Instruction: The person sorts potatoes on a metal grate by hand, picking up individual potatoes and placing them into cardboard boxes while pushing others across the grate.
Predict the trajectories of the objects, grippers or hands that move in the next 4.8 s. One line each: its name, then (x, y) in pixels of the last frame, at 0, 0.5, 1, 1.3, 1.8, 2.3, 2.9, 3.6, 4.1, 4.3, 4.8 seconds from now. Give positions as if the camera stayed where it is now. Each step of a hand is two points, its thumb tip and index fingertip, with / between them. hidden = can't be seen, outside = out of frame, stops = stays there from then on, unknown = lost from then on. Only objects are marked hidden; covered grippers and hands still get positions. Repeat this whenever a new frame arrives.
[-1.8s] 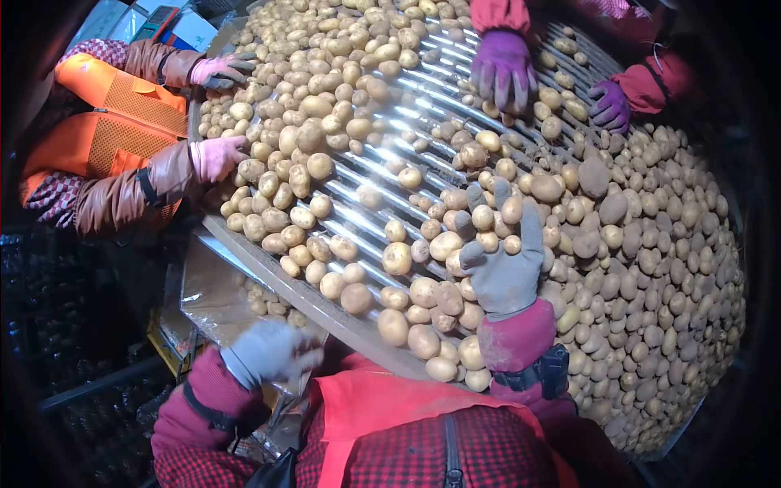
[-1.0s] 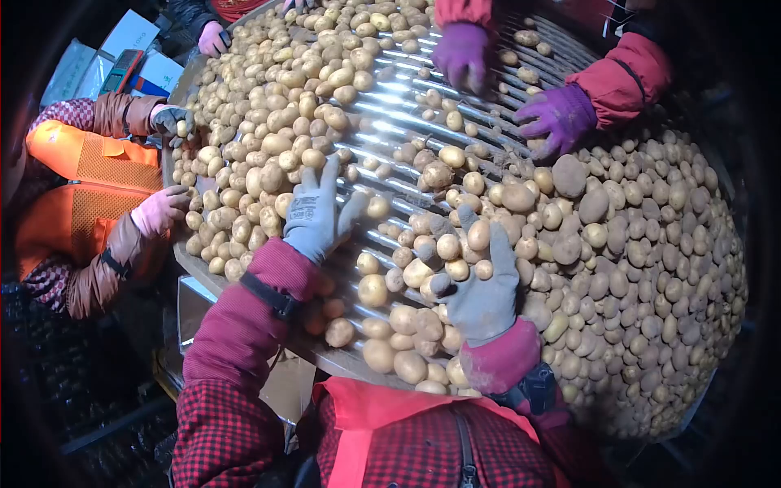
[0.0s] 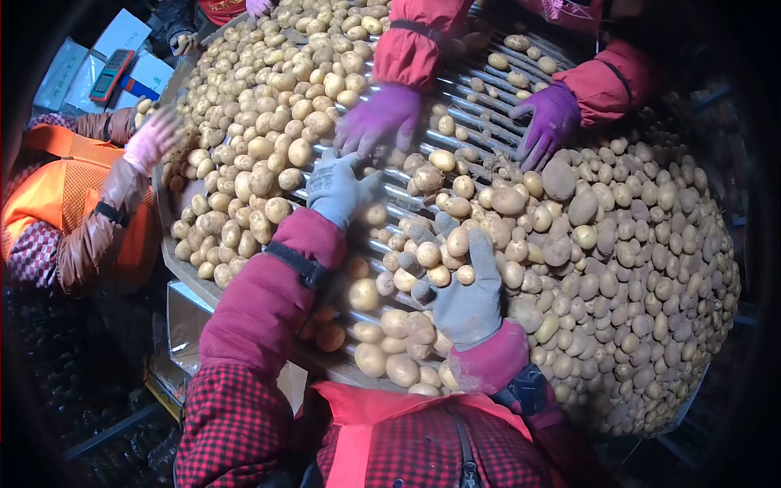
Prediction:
handful of small potatoes: (444, 256) (440, 258) (452, 257) (460, 257) (472, 256) (474, 250) (472, 250) (458, 257) stops
small pale yellow potato: hidden hidden hidden hidden hidden hidden hidden (400, 202) (389, 198) stops
left hand: (379, 174)/(362, 157) (407, 188)/(400, 171) (456, 282)/(480, 245) (477, 296)/(504, 256) (368, 168)/(368, 140) (402, 204)/(398, 193) (377, 227)/(370, 202) (403, 246)/(396, 213) (403, 254)/(396, 229) (409, 246)/(400, 220) (409, 248)/(414, 221)
right hand: (478, 233)/(437, 222) (475, 234)/(433, 221) (488, 242)/(458, 227) (434, 270)/(438, 238) (518, 229)/(479, 212) (511, 231)/(486, 208) (519, 224)/(481, 224) (512, 232)/(465, 220) (514, 237)/(469, 228) (515, 238)/(464, 226) (506, 241)/(457, 223)

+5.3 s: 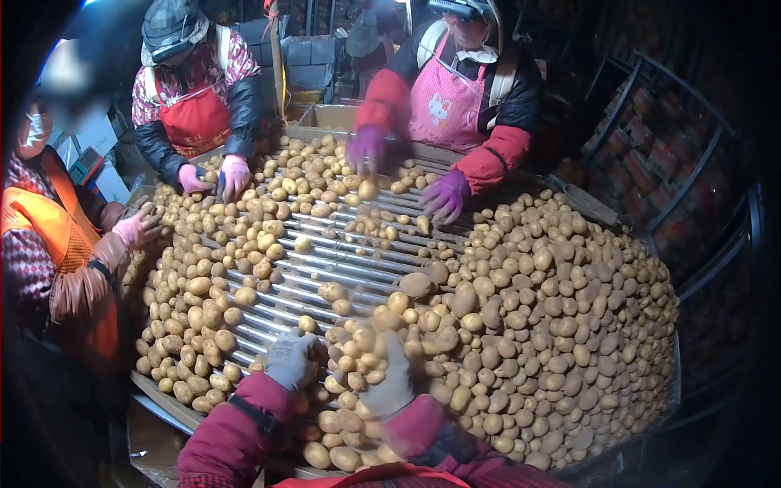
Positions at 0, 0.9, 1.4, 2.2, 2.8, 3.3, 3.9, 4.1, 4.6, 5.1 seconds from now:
handful of small potatoes: (361, 356) (365, 351) (327, 397) (274, 469) outside outside hidden hidden hidden hidden
small pale yellow potato: (307, 325) (300, 342) (303, 427) hidden hidden hidden hidden hidden hidden hidden
left hand: (313, 362)/(313, 351) (332, 351)/(315, 338) (351, 424)/(333, 422) outside outside outside (223, 442)/(204, 423) (304, 451)/(298, 427) (253, 397)/(255, 376) (392, 472)/(401, 450)
right hand: (387, 330)/(356, 331) (387, 347)/(361, 338) (370, 389)/(338, 391) (283, 446)/(250, 454) outside (149, 472)/(154, 471) (281, 463)/(266, 456) (350, 444)/(329, 428) (385, 424)/(355, 416) (429, 374)/(431, 343)

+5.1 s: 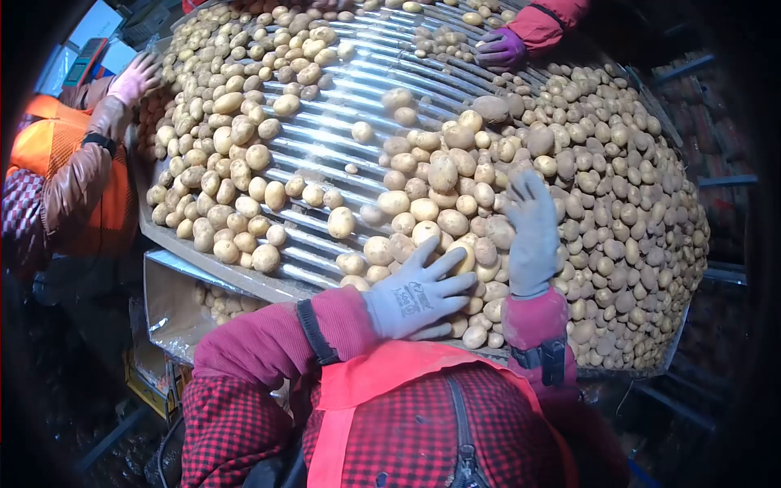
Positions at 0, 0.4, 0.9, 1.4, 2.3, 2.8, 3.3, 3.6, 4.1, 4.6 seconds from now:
small round yellow potato: hidden hidden hidden hidden hidden (432, 224) (450, 223) (455, 224) (452, 236) (449, 233)
large oval yellow potato: (459, 256) (434, 239) (434, 239) (422, 267) (396, 258) stops
left hand: (448, 324)/(463, 297) (342, 239)/(342, 221) (399, 314)/(410, 289) (311, 275)/(310, 257) (243, 196)/(234, 166) (361, 248)/(377, 227) (275, 140)/(283, 122) (446, 169)/(470, 144) (448, 114)/(456, 100) (514, 110)/(520, 75)
right hand: (520, 204)/(524, 169) (438, 162)/(436, 130) (404, 159)/(400, 131) (425, 252)/(422, 244) (323, 266)/(317, 257) (453, 214)/(423, 204) (461, 197)/(430, 197) (468, 198)/(424, 214) (455, 216)/(422, 226) (449, 214)/(418, 218)

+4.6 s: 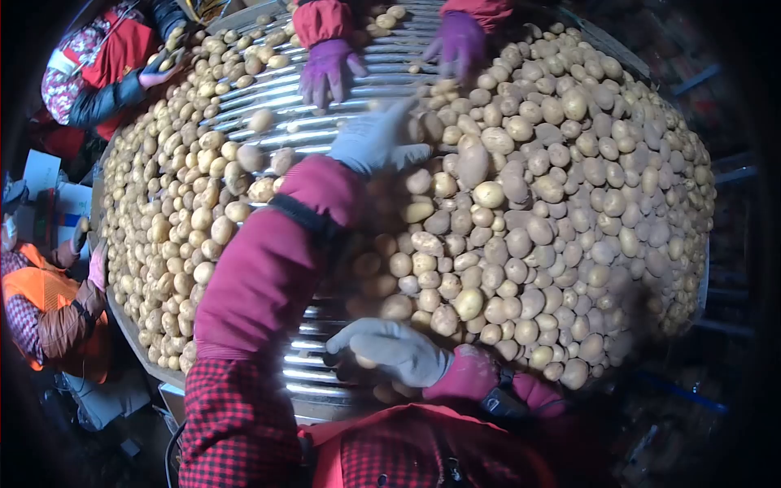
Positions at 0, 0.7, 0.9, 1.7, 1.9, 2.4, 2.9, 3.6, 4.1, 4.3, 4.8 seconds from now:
small round yellow potato: (366, 359) (361, 354) (357, 354) (359, 350) (361, 346) (350, 359) (347, 365) (353, 356) (355, 356) (357, 353) (335, 383)
large oblong dusty potato: hidden (241, 348) (223, 397) (240, 461) (250, 484) hidden hidden hidden hidden hidden hidden
medium pale round potato: hidden (207, 327) (207, 327) (207, 327) (207, 327) (207, 327) (217, 378) (235, 435) (236, 441) (238, 439) (259, 487)
left hand: (421, 147)/(414, 95) (200, 339)/(226, 319) (182, 398)/(202, 376) (222, 474)/(222, 457) outside/(237, 484) (206, 441)/(192, 433) (213, 322)/(194, 312) (207, 438)/(218, 424) (217, 452)/(219, 433) (219, 449)/(223, 432) outside/(248, 485)
right hand: (355, 346)/(334, 348) (353, 344)/(334, 336) (353, 336)/(333, 335) (349, 354)/(333, 321) (350, 349)/(333, 318) (339, 352)/(324, 335) (337, 357)/(318, 345) (341, 350)/(324, 332) (342, 351)/(326, 328) (343, 352)/(330, 325) (337, 380)/(308, 360)

